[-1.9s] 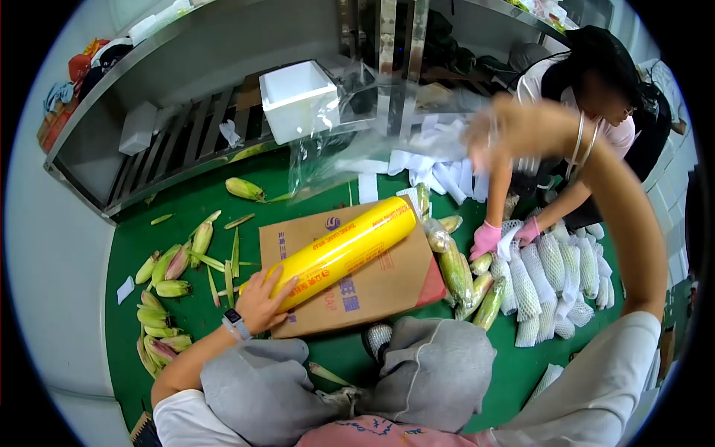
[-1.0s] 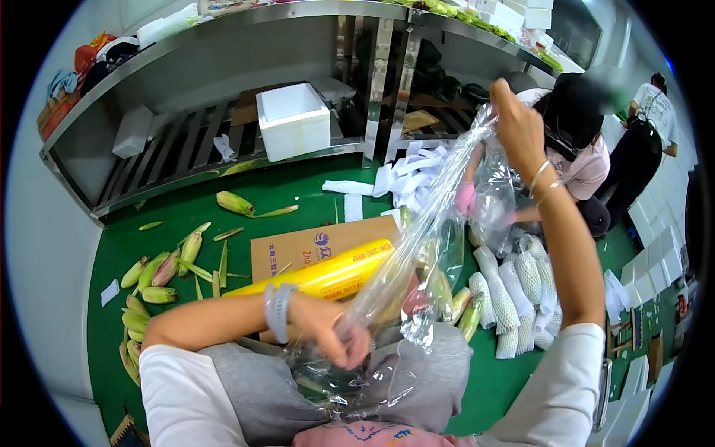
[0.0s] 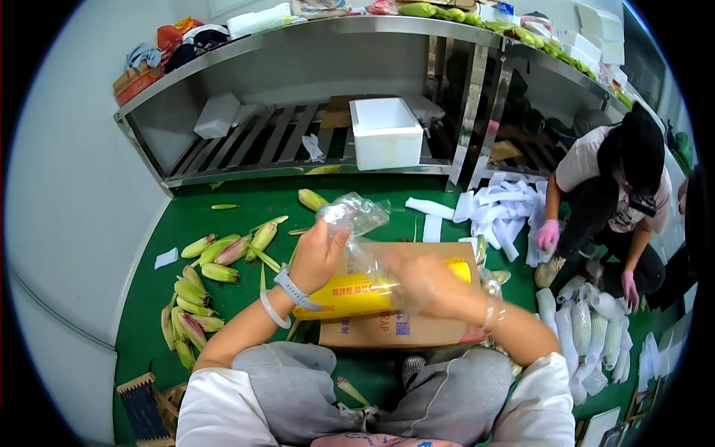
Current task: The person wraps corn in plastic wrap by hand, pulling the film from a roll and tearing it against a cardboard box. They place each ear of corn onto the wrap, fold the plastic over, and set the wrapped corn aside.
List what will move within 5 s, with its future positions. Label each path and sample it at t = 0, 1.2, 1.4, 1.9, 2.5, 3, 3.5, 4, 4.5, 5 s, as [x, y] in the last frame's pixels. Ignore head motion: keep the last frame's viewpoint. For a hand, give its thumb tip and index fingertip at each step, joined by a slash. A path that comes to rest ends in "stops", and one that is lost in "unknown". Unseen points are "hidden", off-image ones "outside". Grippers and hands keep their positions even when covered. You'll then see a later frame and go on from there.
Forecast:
yellow plastic wrap roll: [374, 291] [374, 291] [374, 291] [374, 291] [374, 291] [361, 293] [380, 292] [387, 305] stops
loose piece of clear plastic film: [357, 229] [366, 258] [366, 263] [372, 254] [381, 248] [220, 370] hidden hidden hidden hidden
left hand: [348, 232]/[343, 221] [365, 264]/[374, 253] [364, 273]/[372, 264] [369, 275]/[360, 248] [371, 267]/[354, 252] [225, 376]/[214, 374] [281, 338]/[269, 321] [321, 258]/[318, 267] [345, 303]/[351, 266] [350, 308]/[365, 272]
right hand: [391, 279]/[382, 259] [371, 278]/[361, 242] [376, 285]/[363, 249] [383, 266]/[386, 251] [386, 257]/[386, 236] [372, 324]/[355, 292] [393, 312]/[392, 275] [442, 273]/[453, 269] [436, 305]/[445, 274] [442, 308]/[444, 296]

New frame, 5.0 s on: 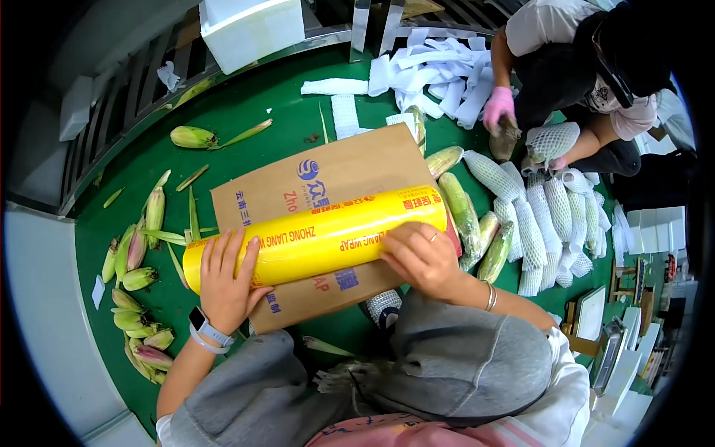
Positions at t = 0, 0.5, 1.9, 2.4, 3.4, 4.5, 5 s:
yellow plastic wrap roll: [317, 240] [316, 241] [306, 211] [324, 239] [302, 227] [304, 228] [309, 236]
left hand: [265, 289]/[255, 239] [268, 288]/[257, 241] [276, 317]/[244, 254] [336, 322]/[313, 265] [198, 294]/[189, 291] [189, 301]/[189, 303] [197, 317]/[196, 316]
right hand: [392, 254]/[392, 240] [415, 239]/[412, 219] [366, 131]/[379, 118] [283, 258]/[269, 178] [277, 274]/[210, 254] [232, 301]/[223, 288] [245, 297]/[247, 283]

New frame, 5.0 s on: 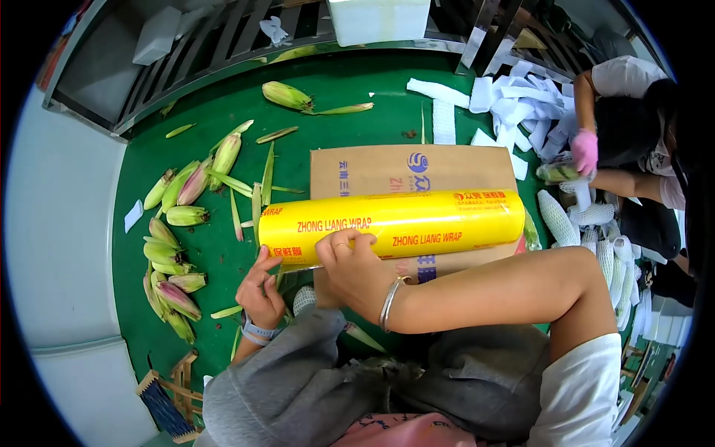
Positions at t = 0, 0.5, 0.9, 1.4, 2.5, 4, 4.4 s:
yellow plastic wrap roll: [391, 226] [394, 228] [394, 228] [396, 226] [401, 224] [385, 161] [383, 128]
left hand: [269, 272]/[267, 272] [270, 279]/[267, 277] [270, 285]/[266, 279] [270, 286]/[266, 280] [269, 286]/[266, 281] [269, 125]/[271, 131] [300, 101]/[302, 105]
right hand: [334, 266]/[342, 253] [372, 263]/[371, 246] [403, 261]/[399, 253] [417, 258]/[398, 248] [479, 258]/[475, 255] [490, 133]/[494, 140] [453, 101]/[454, 109]

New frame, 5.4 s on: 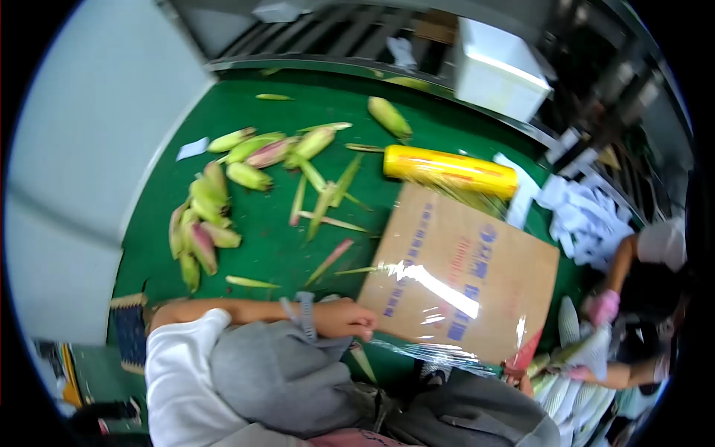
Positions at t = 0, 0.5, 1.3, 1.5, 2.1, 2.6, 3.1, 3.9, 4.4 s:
green ear of corn: [208, 194] [203, 192] [304, 211] [448, 306] [450, 317] [450, 319] [450, 321] [468, 285] [480, 269]
left hand: [370, 338]/[369, 334] [223, 190]/[205, 200] [301, 261]/[322, 235] [402, 298]/[425, 279] [409, 313]/[436, 294] [363, 315]/[361, 312] [372, 316]/[372, 318] [464, 331]/[492, 281] [449, 288]/[472, 263]
right hand: [515, 373]/[518, 369] [504, 357]/[508, 349] [504, 359]/[520, 363] [502, 360]/[510, 366] [513, 355]/[512, 353] [432, 334]/[441, 301] [435, 335]/[440, 305] [458, 237]/[473, 217] [490, 219]/[491, 209]

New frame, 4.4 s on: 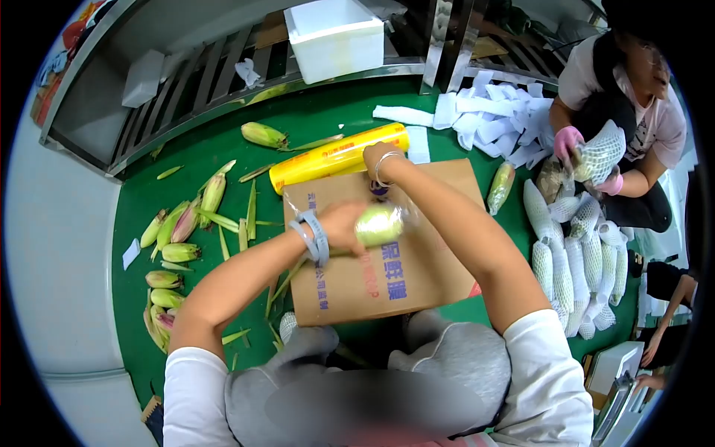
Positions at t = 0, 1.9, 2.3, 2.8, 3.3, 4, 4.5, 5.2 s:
green ear of corn: [378, 225] [517, 221] [502, 238] [522, 232] stops
pink and green ear of corn: [164, 321] [177, 324] [183, 309] [358, 182] [357, 184] [349, 200] [360, 212] [366, 245]
left hand: [361, 257]/[373, 222] [186, 321]/[175, 338] [166, 303]/[178, 299] [352, 208]/[338, 170] [353, 211]/[337, 177] [335, 262]/[318, 210] [280, 269]/[278, 267] [404, 321]/[398, 261]
right hand: [374, 172]/[373, 163] [516, 244]/[528, 231] [512, 239]/[524, 220] [426, 231]/[427, 250] [462, 186]/[470, 202] [353, 222]/[339, 183] [371, 224]/[371, 194] [351, 183]/[353, 165]

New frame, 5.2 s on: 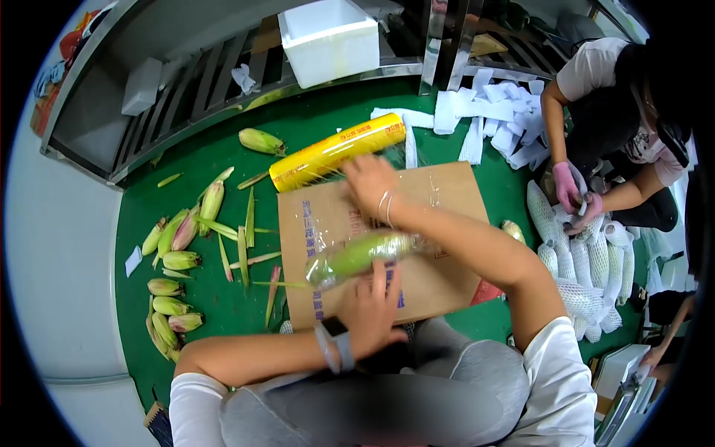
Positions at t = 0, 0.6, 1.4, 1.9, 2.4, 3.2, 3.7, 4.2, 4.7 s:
pink and green ear of corn: [360, 256] [385, 298] [281, 297] [323, 303] [520, 243] [494, 243] stops
purple-streaked ear of corn: [187, 322] [187, 322] [187, 322] [187, 322] [184, 321] [345, 188] [368, 218] [375, 250] [302, 209]
left hand: [400, 332]/[393, 271] [368, 327]/[389, 298] [279, 291]/[261, 239] [281, 267]/[292, 259] [178, 309]/[180, 308] [324, 220]/[313, 183] [340, 250]/[331, 206] [361, 277]/[368, 243] [314, 218]/[319, 208]
right hand: [345, 190]/[347, 171] [375, 180]/[375, 167] [319, 350]/[310, 330] [384, 279]/[371, 258] [527, 255]/[544, 229] [412, 239]/[416, 254] [408, 214]/[416, 199] [397, 224]/[403, 202] [415, 241]/[432, 241]

